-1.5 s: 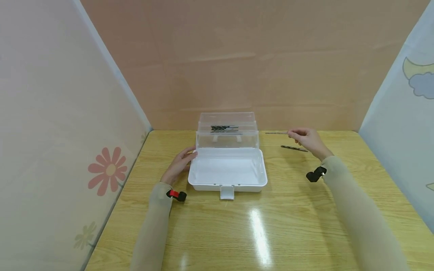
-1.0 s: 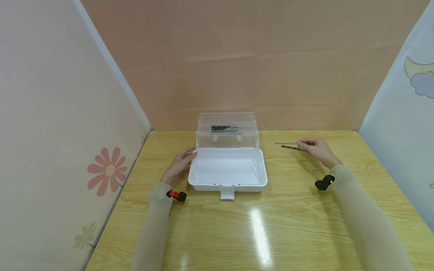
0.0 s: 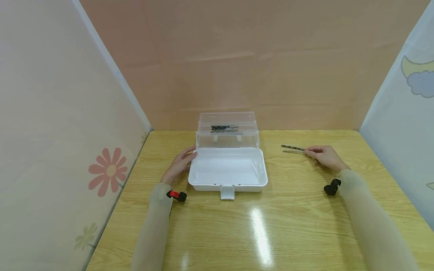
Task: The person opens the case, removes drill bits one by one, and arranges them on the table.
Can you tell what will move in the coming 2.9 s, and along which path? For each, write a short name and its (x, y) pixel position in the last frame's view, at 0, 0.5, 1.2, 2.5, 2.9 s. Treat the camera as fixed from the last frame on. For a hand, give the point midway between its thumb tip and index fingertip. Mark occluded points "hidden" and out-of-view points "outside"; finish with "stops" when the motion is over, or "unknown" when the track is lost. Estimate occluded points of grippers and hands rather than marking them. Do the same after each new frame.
right hand: (311, 151) (310, 152) (309, 151) (295, 129) (286, 126)

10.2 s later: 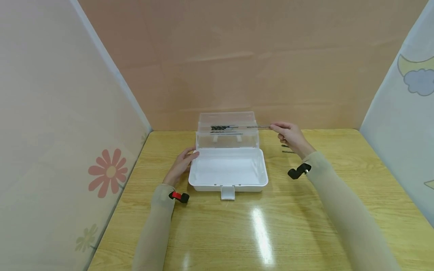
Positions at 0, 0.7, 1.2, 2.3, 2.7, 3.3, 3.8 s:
long silver twist drill bit: (260, 127) (268, 135) (276, 140) (291, 154) (294, 158) stops
right hand: (275, 125) (284, 133) (294, 138) (308, 154) (310, 155) stops

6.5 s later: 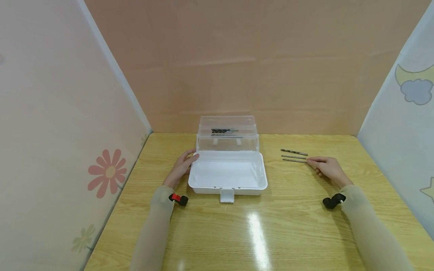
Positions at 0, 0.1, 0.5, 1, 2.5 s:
right hand: (313, 161) (313, 161) (312, 156) (304, 146) (260, 123)

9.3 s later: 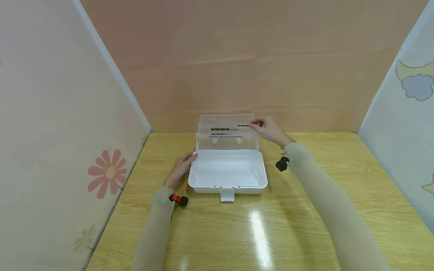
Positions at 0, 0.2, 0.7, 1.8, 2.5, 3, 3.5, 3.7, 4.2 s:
short black drill bit: hidden (248, 126) (256, 131) (269, 138) (277, 148) (287, 154) (293, 160) stops

